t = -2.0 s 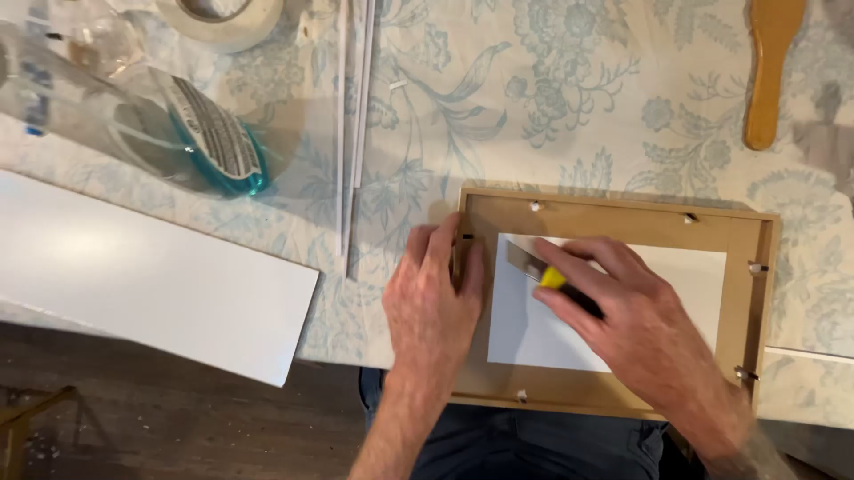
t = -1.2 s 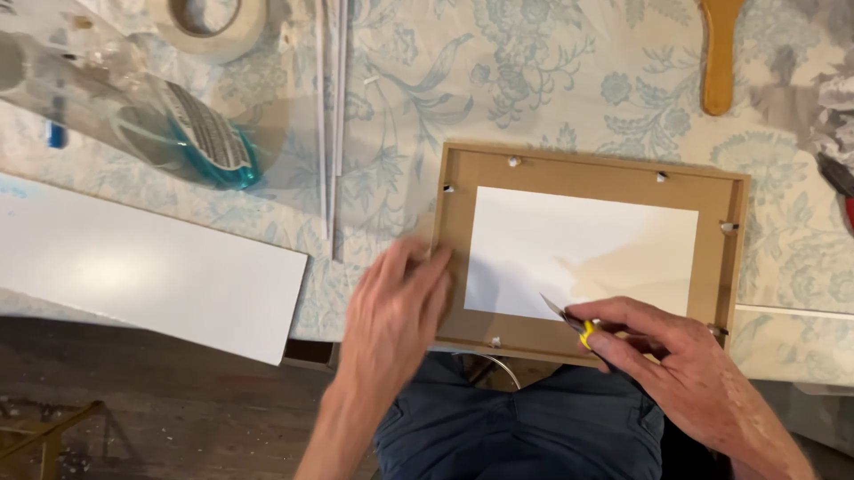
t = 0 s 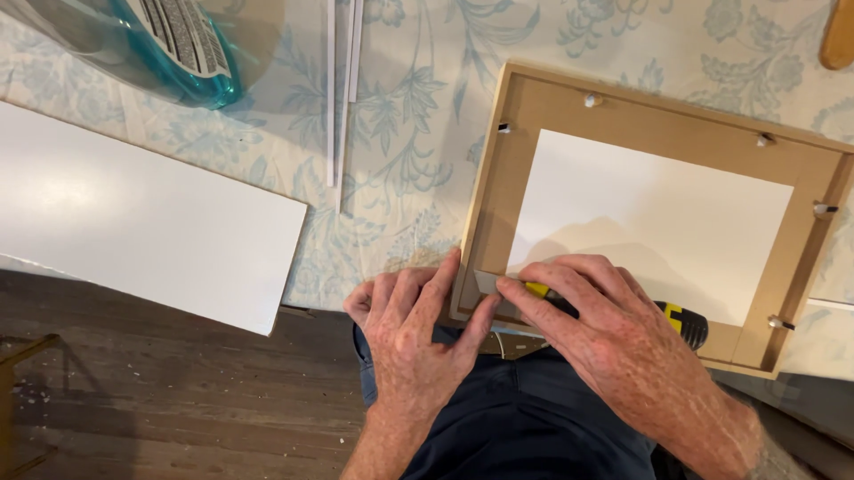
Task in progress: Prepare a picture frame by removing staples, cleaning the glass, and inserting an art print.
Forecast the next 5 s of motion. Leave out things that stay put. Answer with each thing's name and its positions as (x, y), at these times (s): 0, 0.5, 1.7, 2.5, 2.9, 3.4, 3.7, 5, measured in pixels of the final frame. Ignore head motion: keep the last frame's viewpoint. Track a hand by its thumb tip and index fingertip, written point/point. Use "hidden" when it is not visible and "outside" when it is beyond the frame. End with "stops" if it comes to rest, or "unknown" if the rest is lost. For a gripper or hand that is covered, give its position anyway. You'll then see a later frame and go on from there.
wooden picture frame: (649, 225) (652, 222) (658, 223) (655, 229) (649, 230) (655, 229) (652, 228) (675, 235)
yellow and black utility knife: (600, 307) (606, 310) (612, 316) (613, 299) (618, 266) (628, 257) (631, 265) (647, 344)
left hand: (496, 293)/(457, 253) (494, 284)/(458, 265) (479, 292)/(464, 252) (497, 297)/(461, 245) (507, 280)/(459, 246) (509, 276)/(461, 240) (506, 274)/(460, 242) (519, 303)/(482, 266)
right hand: (532, 320)/(504, 282) (555, 311)/(505, 272) (542, 320)/(499, 276) (556, 304)/(505, 275) (577, 282)/(506, 262) (580, 267)/(508, 256) (554, 275)/(506, 259) (575, 333)/(537, 293)

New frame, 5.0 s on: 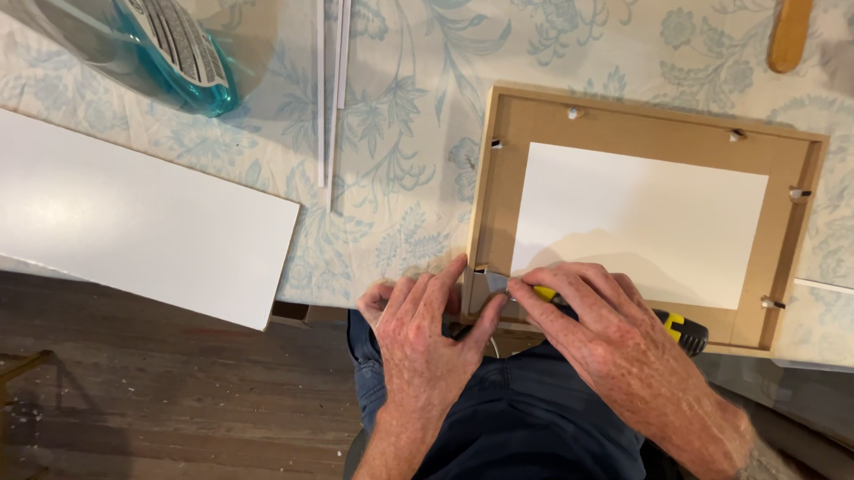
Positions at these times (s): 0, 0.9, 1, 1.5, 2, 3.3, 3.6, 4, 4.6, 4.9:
yellow and black utility knife: (603, 312) (622, 301) (619, 302) outside outside outside stops
red-handled pliers: hidden hidden hidden outside outside (559, 371) (568, 366) (562, 353) (553, 366) (555, 374)
left hand: (501, 293)/(465, 259) (498, 287)/(467, 260) (500, 289)/(466, 258) (492, 271)/(483, 230) (486, 277)/(481, 245) (508, 316)/(507, 308) (507, 314)/(506, 308) (516, 315)/(518, 309) stops
right hand: (553, 320)/(516, 282) (547, 312)/(512, 279) (550, 314)/(514, 279) (807, 339)/(811, 292) outside (563, 369)/(524, 379) (569, 365)/(531, 380) (558, 353)/(528, 379) (552, 349)/(546, 395) (564, 352)/(522, 393)

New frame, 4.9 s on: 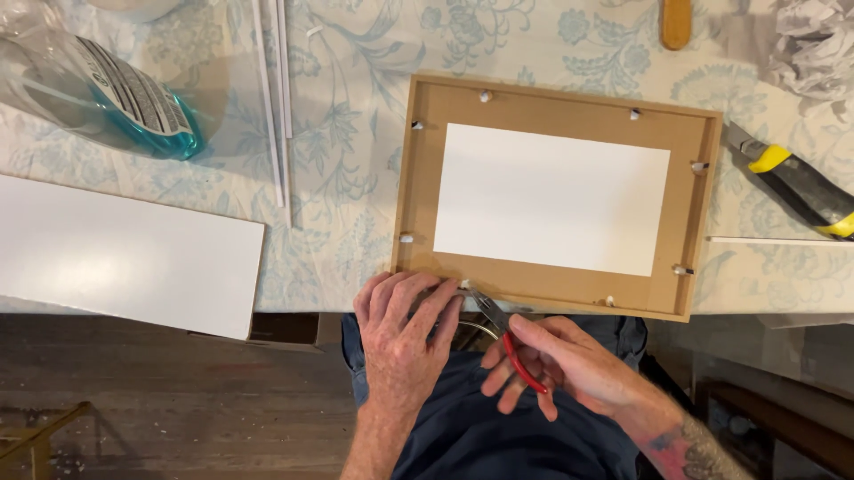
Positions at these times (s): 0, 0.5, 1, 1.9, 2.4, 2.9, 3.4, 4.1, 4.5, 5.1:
red-handled pliers: (510, 343) (506, 327) (505, 330) (509, 336) (504, 331) (510, 351) (515, 331) (505, 327) (503, 328) (551, 436)
left hand: (458, 290)/(455, 281) (460, 288)/(456, 279) (461, 291)/(454, 283) (455, 289)/(456, 282) (458, 290)/(453, 283) (451, 296)/(455, 282) (457, 291)/(452, 277) (461, 289)/(456, 278) (460, 292)/(455, 280) (505, 397)/(519, 397)
right hand: (513, 321)/(483, 365) (504, 310)/(505, 362) (501, 316)/(508, 362) (511, 314)/(495, 367) (500, 315)/(509, 364) (510, 332)/(485, 381) (518, 313)/(490, 364) (503, 311)/(514, 361) (502, 319)/(511, 364) (539, 414)/outside

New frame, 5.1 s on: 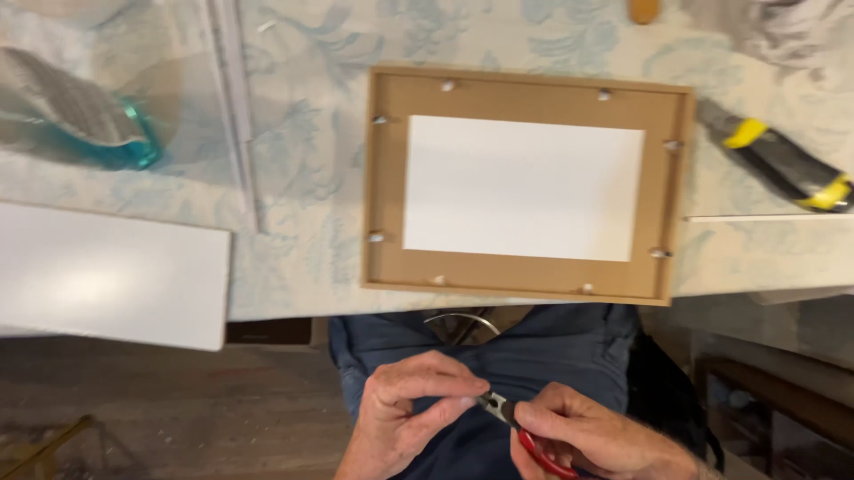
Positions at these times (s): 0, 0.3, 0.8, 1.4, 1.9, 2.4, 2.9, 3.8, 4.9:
red-handled pliers: (524, 427) (630, 358) (639, 329) (631, 319) (668, 329) (646, 324) (640, 324) (622, 320) (638, 331)
left hand: (470, 391)/(484, 390) (514, 355)/(528, 342) (526, 338)/(538, 325) (578, 314)/(586, 308) (579, 329)/(584, 317) (513, 338)/(545, 352) (605, 301)/(596, 283) (597, 288)/(596, 277) (606, 287)/(607, 283)
right hand: (512, 404)/outside (633, 338)/(601, 398) (638, 315)/(634, 381) (626, 310)/(656, 361) (677, 320)/(635, 364) (648, 314)/(643, 373) (640, 311)/(642, 371) (620, 311)/(649, 370) (642, 317)/(618, 380)

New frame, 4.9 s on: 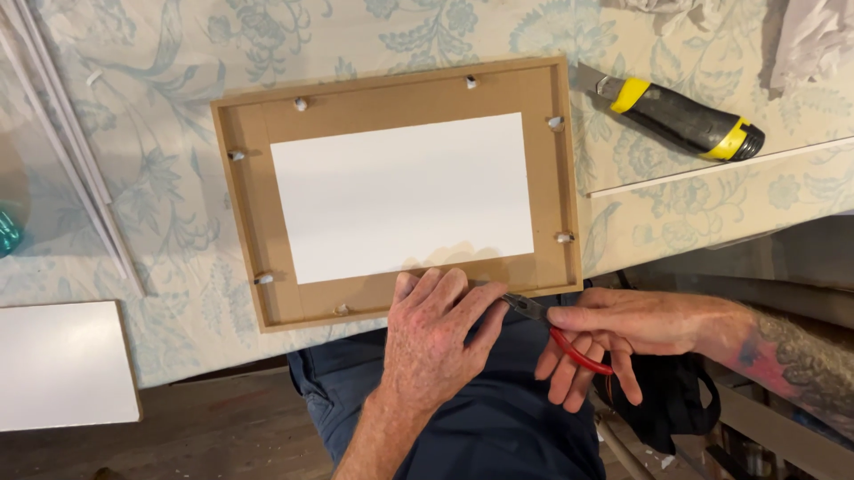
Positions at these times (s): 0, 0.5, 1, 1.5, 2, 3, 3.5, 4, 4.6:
wooden picture frame: (403, 196) (406, 196) (406, 195) (407, 196) (405, 196) (420, 179) (420, 179) (420, 179) (418, 193)
red-handled pliers: (554, 327) (553, 324) (551, 318) (550, 311) (546, 312) (466, 376) hidden hidden (630, 235)
left hand: (501, 294)/(501, 290) (501, 295)/(496, 295) (504, 294)/(497, 295) (500, 295)/(496, 298) (501, 295)/(502, 294) (248, 346)/(282, 399) (197, 419)/(211, 442) outside/(134, 447) (269, 351)/(221, 294)
right hand: (552, 314)/(544, 379) (546, 305)/(542, 370) (537, 302)/(556, 351) (526, 320)/(578, 344) (527, 318)/(564, 344) (458, 377)/(425, 384) unknown

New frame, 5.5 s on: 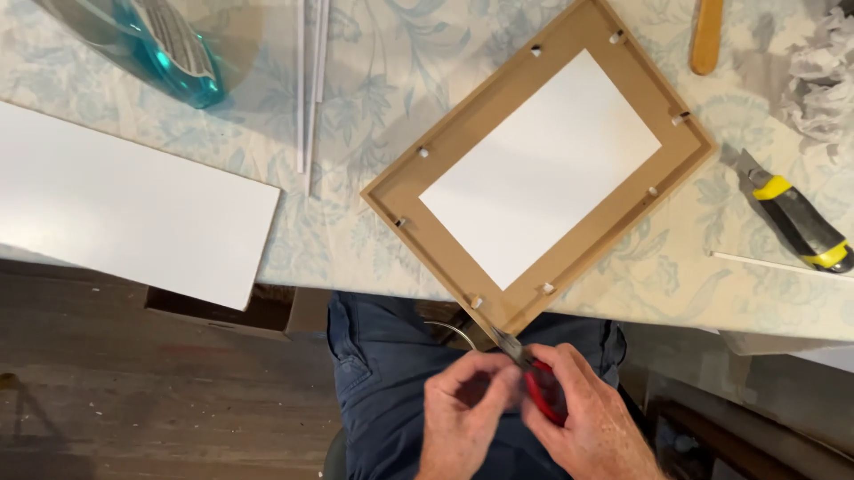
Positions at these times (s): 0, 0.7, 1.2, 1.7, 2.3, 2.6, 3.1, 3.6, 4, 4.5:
red-handled pliers: (528, 369) (503, 360) (503, 355) (507, 349) (505, 340) (506, 339) (513, 380) (474, 394) (522, 329) (439, 264)
left hand: (516, 370)/(517, 365) (497, 343)/(495, 367) (496, 332)/(486, 365) (481, 318)/(469, 333) (477, 314)/(421, 233) (479, 318)/(422, 233) (453, 351)/(452, 315) (403, 333)/(416, 322) (336, 233)/(355, 225) (346, 259)/(364, 251)
right hand: (521, 395)/(525, 358) (507, 367)/(488, 392) (501, 342)/(498, 394) (501, 342)/(505, 381) (493, 341)/(511, 382) (493, 343)/(510, 385) (497, 394)/(515, 435) (473, 384)/(458, 434) (526, 322)/(484, 347) (437, 250)/(420, 307)

